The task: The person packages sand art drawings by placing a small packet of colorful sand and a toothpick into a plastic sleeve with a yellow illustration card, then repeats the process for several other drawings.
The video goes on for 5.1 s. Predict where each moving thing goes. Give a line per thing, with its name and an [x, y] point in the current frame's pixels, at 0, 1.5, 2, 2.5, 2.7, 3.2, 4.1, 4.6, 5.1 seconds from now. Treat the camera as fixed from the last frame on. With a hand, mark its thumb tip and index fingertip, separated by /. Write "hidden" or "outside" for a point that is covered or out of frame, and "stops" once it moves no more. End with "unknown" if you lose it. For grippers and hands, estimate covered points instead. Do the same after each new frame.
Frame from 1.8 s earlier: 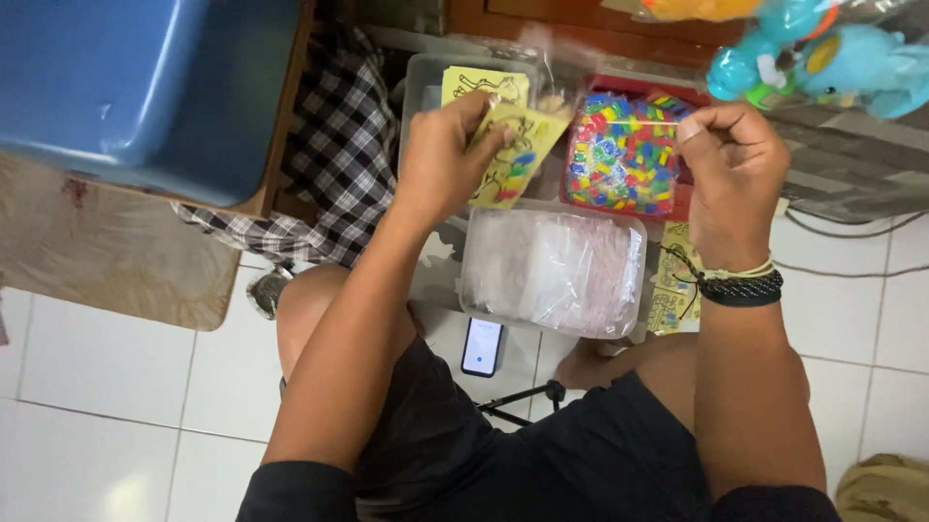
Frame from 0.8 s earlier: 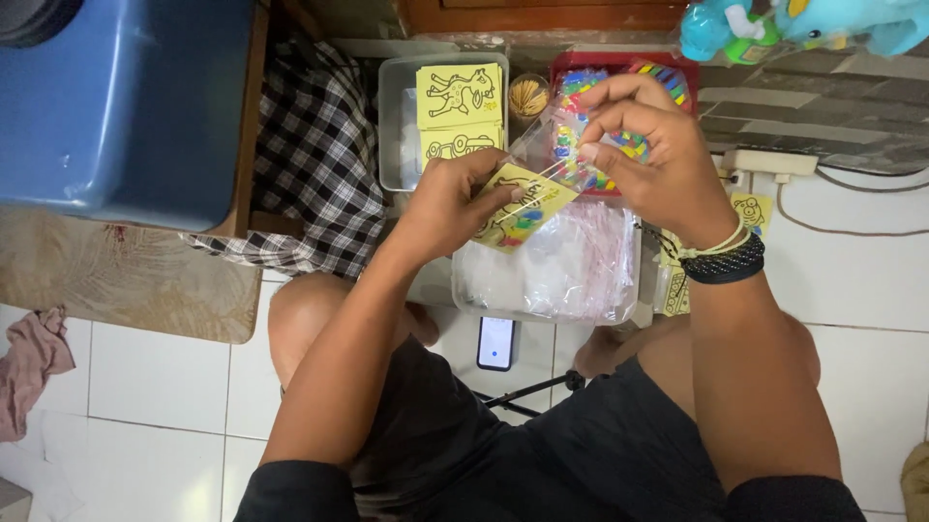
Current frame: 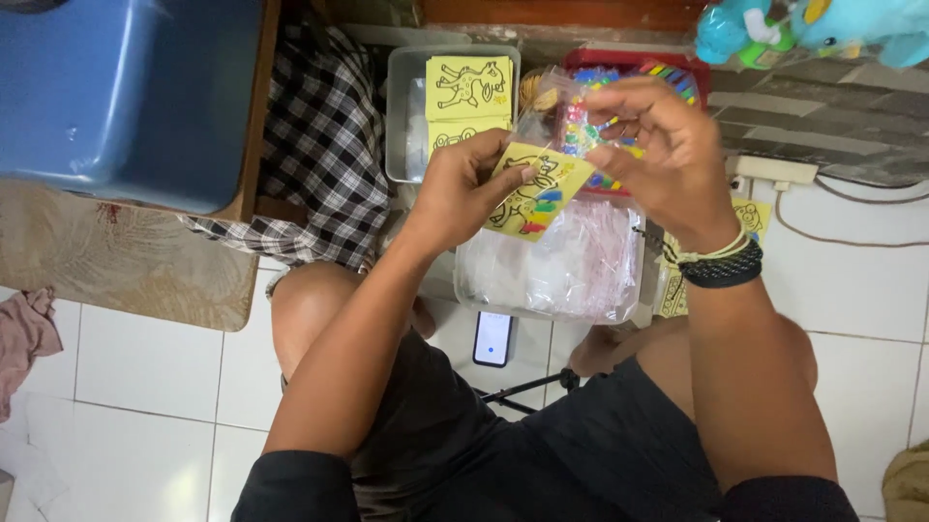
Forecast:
yellow deer card in clear sleeve with sand packet: [534, 190] [526, 170] [523, 167] [530, 171] [537, 157] [529, 176] [514, 166] [515, 175] [526, 162]
left hand: [529, 174]/[531, 159] [502, 137]/[505, 135] [506, 135]/[505, 113] [493, 135]/[481, 80] [521, 173]/[517, 82] [510, 155]/[520, 135] [494, 144]/[500, 128] [497, 151]/[495, 145] [490, 142]/[484, 131]
right hand: [594, 157]/[596, 104] [567, 152]/[569, 142] [568, 139]/[568, 136] [588, 129]/[574, 139] [604, 118]/[599, 139] [593, 122]/[585, 117] [561, 147]/[565, 125] [560, 153]/[563, 152] [570, 152]/[571, 136]

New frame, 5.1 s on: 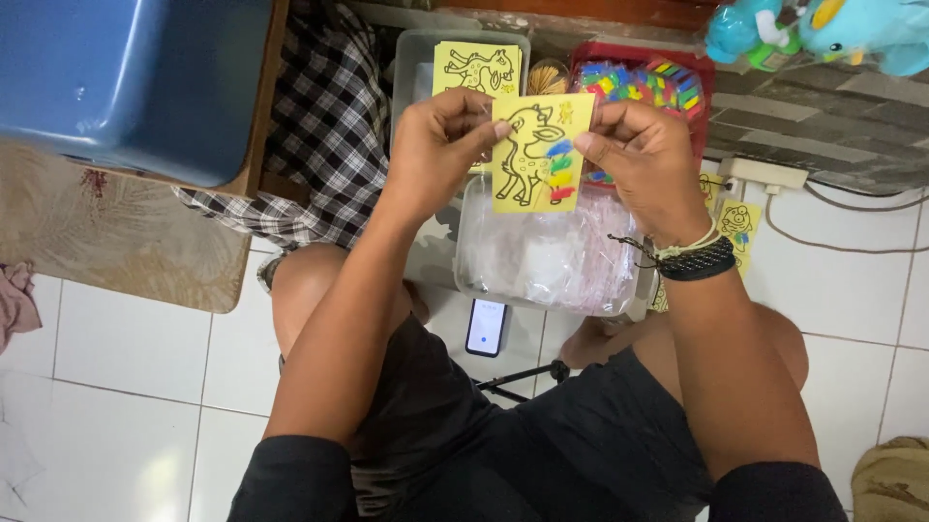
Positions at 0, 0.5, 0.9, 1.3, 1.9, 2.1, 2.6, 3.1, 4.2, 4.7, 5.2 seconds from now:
yellow deer card in clear sleeve with sand packet: [539, 152] [546, 141] [555, 137] [670, 113] [754, 282] [706, 302] [673, 269] [682, 261] [675, 274] stops
left hand: [503, 130]/[498, 118] [502, 130]/[495, 116] [507, 126]/[501, 117] [495, 124]/[500, 103] [398, 179]/[405, 146] [385, 185]/[394, 149] [395, 195]/[395, 172] [396, 197]/[398, 170] [517, 212]/[525, 186] [642, 257]/[635, 205] [643, 267]/[614, 251]
right hand: [584, 145]/[586, 127] [592, 133]/[597, 118] [602, 127]/[607, 114] [719, 124]/[737, 116] [781, 292]/[785, 289] [726, 309]/[729, 304] [695, 274]/[698, 267] [653, 265]/[691, 270] [767, 227]/[763, 232] [599, 134]/[608, 121] [581, 144]/[576, 146]

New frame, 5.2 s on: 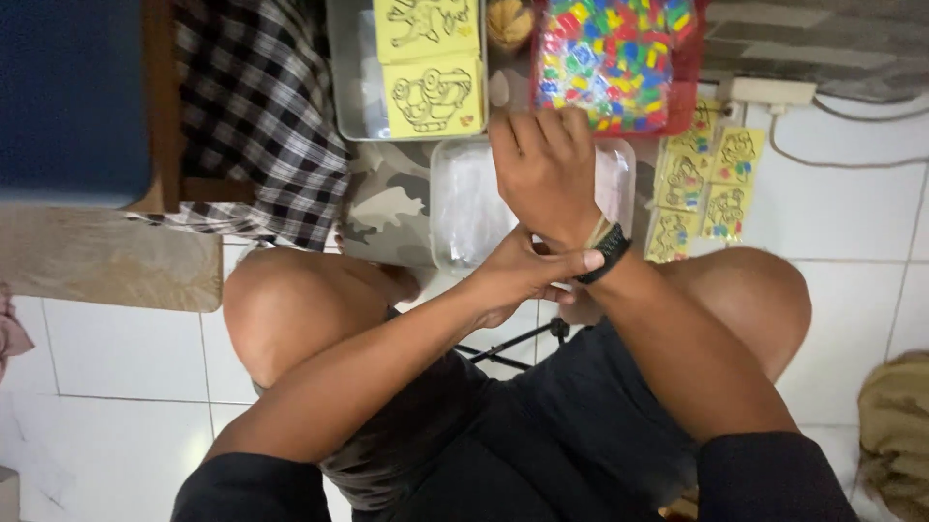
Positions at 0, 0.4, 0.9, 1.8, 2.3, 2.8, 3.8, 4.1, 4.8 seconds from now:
clear plastic sleeve: hidden hidden hidden hidden [552, 207] [529, 212] [520, 215] [382, 135] [335, 111]
left hand: [598, 260]/[575, 235] [591, 278]/[569, 228] [582, 257]/[555, 221] [531, 232]/[528, 195] [451, 151]/[443, 108] [507, 195]/[516, 184] [528, 188]/[524, 184] [373, 57]/[380, 46] [300, 42]/[315, 36]
right hand: [501, 120]/[499, 122] [524, 111]/[521, 102] [530, 103]/[532, 112] [553, 153]/[551, 150] [568, 215]/[571, 217] [552, 188]/[553, 155] [534, 188]/[544, 175] [552, 131]/[546, 117] [475, 92]/[469, 58]

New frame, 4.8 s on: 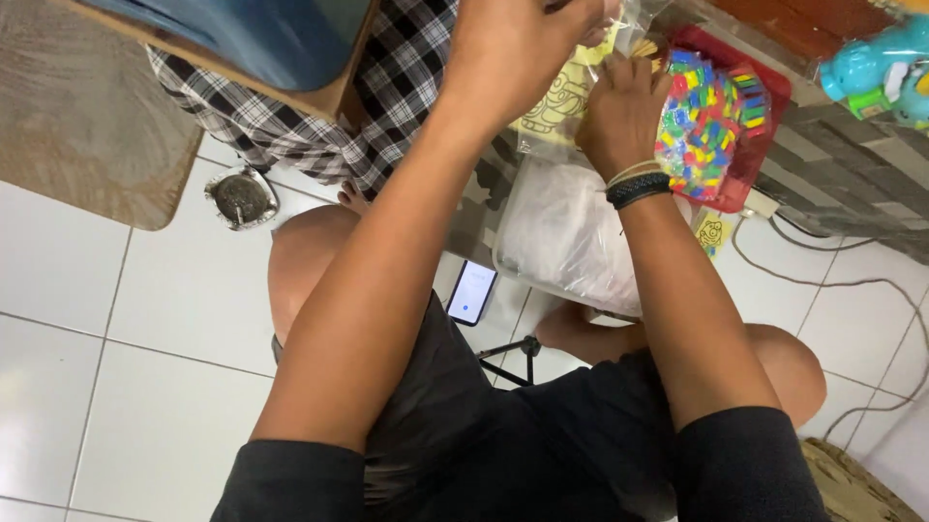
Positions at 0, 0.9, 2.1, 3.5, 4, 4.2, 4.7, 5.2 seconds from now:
clear plastic sleeve: [569, 87] [598, 95] [569, 103] [631, 237] [633, 225] [626, 224] [656, 196] [720, 181]
yellow car illustration card: [559, 104] [609, 101] [685, 164] [810, 149] [737, 174] [730, 177] [705, 185] [732, 191]
left hand: [599, 7]/[594, 4] [619, 14]/[607, 12] [619, 44]/[615, 30] [668, 204]/[669, 195] [660, 206]/[654, 202] [657, 210]/[647, 204] [662, 199]/[665, 185] [701, 191]/[699, 173]
right hand: [580, 107]/[595, 75] [615, 120]/[615, 109] [733, 167]/[743, 145] [824, 160]/[850, 158] [776, 164]/[788, 148] [768, 163]/[789, 154] [752, 159]/[764, 165] [801, 162]/[792, 163]

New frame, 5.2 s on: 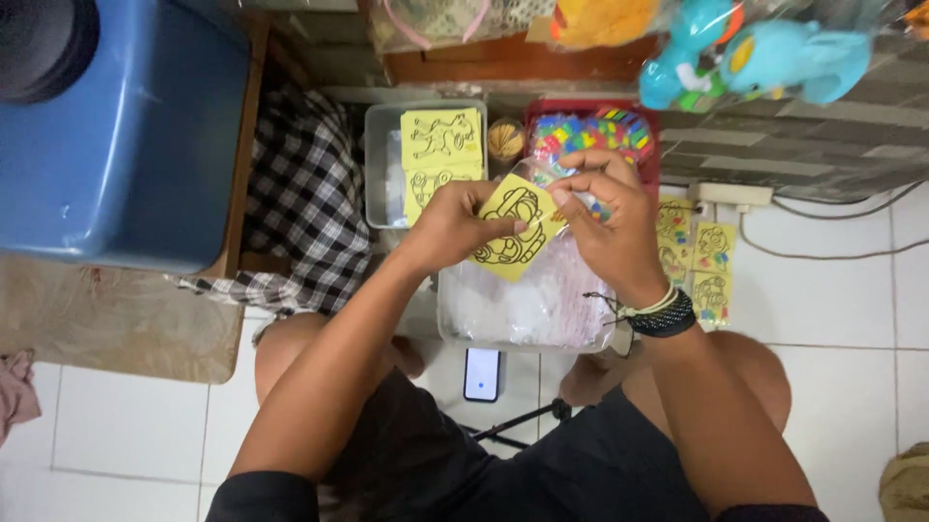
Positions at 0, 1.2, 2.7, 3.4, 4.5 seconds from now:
clear plastic sleeve: [518, 220] [493, 193] [504, 201] [523, 224] [421, 134]
yellow car illustration card: [517, 226] [488, 203] [498, 211] [518, 235] [421, 144]
small packet of colorful sand: hidden hidden [607, 138] [545, 208] [433, 159]
left hand: [518, 231]/[515, 218] [473, 202]/[482, 181] [482, 217]/[475, 208] [506, 241]/[507, 229] [409, 148]/[402, 121]
right hand: [553, 190]/[552, 192] [583, 160]/[579, 162] [629, 142]/[640, 132] [555, 207]/[553, 192] [541, 167]/[536, 158]

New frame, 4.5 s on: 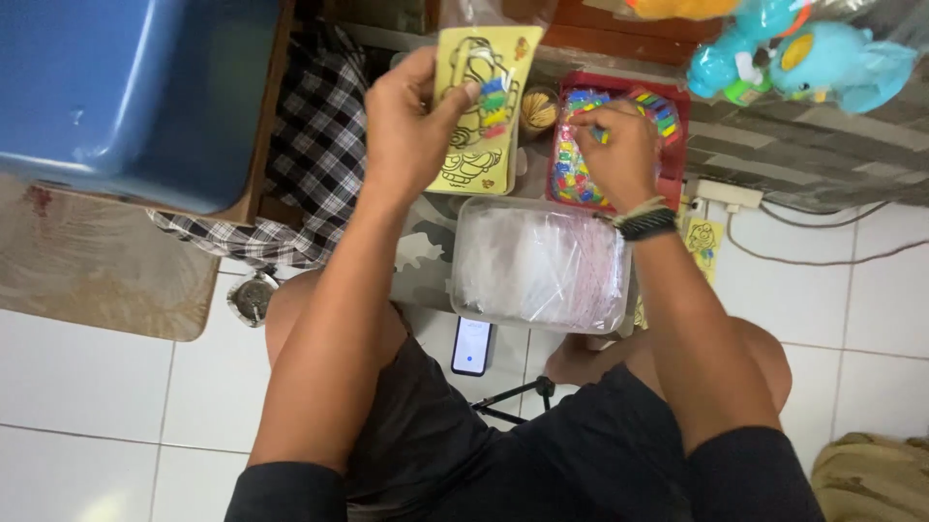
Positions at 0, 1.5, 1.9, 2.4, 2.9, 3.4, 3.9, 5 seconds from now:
clear plastic sleeve: [485, 78] [466, 69] [479, 74] [478, 71] [512, 98] [581, 176] [587, 181] [568, 181]
yellow car illustration card: [482, 90] [464, 84] [476, 86] [476, 83] [506, 113] [574, 185] [581, 191] [562, 193]
small packet of colorful sand: [493, 109] [466, 106] [475, 109] [471, 108] [506, 131] [567, 195] [575, 203] [563, 212]
wooden toothpick: hidden hidden hidden hidden [671, 98] [678, 137] [685, 128] hidden
left hand: [468, 93]/[466, 59] [448, 95]/[443, 70] [457, 94]/[451, 64] [455, 93]/[450, 60] [488, 118]/[488, 91] [554, 193]/[561, 170] [556, 198]/[565, 181] [559, 190]/[560, 181]
right hand: [577, 135]/[574, 125] [553, 102]/[552, 102] [536, 104]/[540, 89] [541, 101]/[548, 85] [685, 97]/[725, 81] [673, 143]/[711, 131] [689, 129]/[734, 119] [640, 143]/[640, 114]

